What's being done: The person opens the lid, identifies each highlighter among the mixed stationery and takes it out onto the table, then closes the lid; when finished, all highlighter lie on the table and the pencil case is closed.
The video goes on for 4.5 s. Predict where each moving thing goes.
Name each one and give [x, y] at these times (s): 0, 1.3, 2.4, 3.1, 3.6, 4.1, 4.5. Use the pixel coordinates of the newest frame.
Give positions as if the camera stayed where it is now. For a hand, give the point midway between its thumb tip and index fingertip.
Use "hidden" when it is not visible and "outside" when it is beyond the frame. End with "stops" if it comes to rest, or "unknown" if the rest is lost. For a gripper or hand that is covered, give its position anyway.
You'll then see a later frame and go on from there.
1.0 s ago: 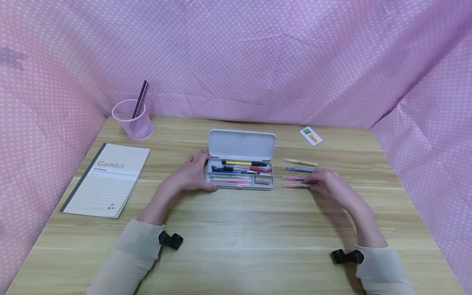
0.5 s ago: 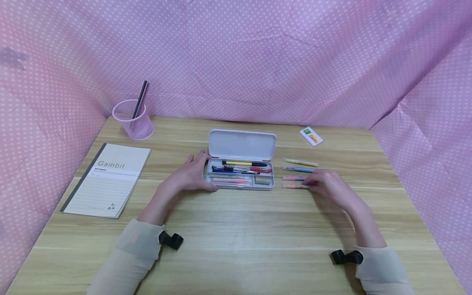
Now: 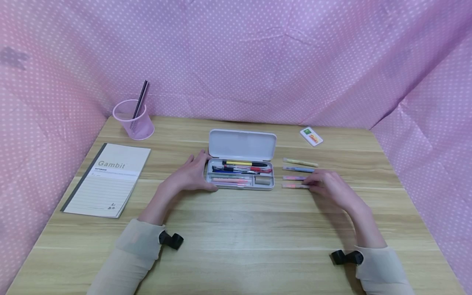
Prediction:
right hand: [307, 188] [233, 177] [237, 184] stops

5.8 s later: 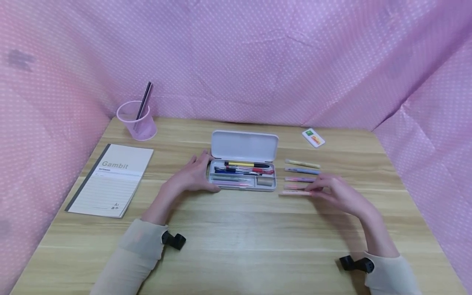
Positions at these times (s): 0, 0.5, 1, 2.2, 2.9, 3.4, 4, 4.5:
right hand: [309, 195] [309, 196] [311, 198] [310, 197] [289, 182] [244, 178] [236, 185] [237, 187]

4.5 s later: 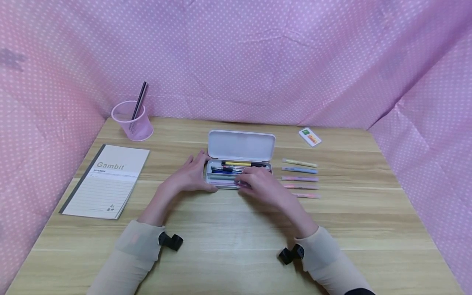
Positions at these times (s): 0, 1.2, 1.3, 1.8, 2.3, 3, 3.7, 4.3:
purple highlighter: [229, 183] [228, 183] [228, 183] [228, 184] [251, 187] [292, 199] [298, 202] [298, 202]
right hand: [234, 187] [234, 186] [234, 185] [236, 185] [260, 187] [304, 201] [309, 205] [309, 206]

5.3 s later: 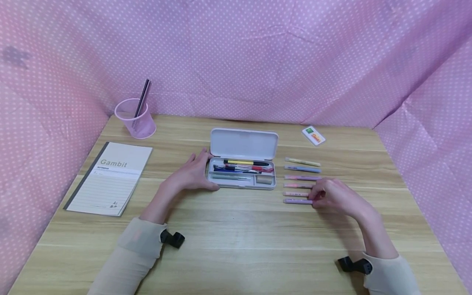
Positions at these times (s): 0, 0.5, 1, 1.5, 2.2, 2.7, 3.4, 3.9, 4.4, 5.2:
right hand: [311, 205] [312, 203] [306, 190] [264, 173] [231, 178] [234, 182] [235, 183] stops

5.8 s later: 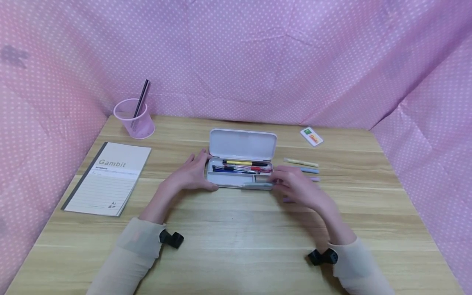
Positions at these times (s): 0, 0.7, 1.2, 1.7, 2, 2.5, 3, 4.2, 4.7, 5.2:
gray-green highlighter: [259, 187] [298, 202] [299, 206] stops
right hand: [269, 186] [309, 205] [312, 208] [311, 210] [311, 209] [311, 210] [311, 209] [278, 133] [272, 137] [272, 141]

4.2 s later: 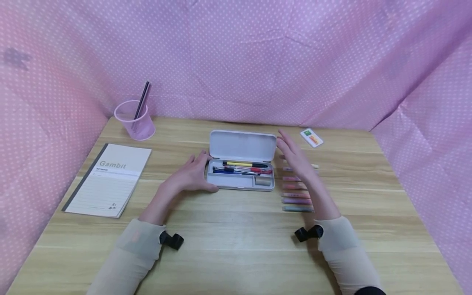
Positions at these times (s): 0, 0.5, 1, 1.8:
right hand: [278, 134] [272, 138] [271, 142] [265, 152]

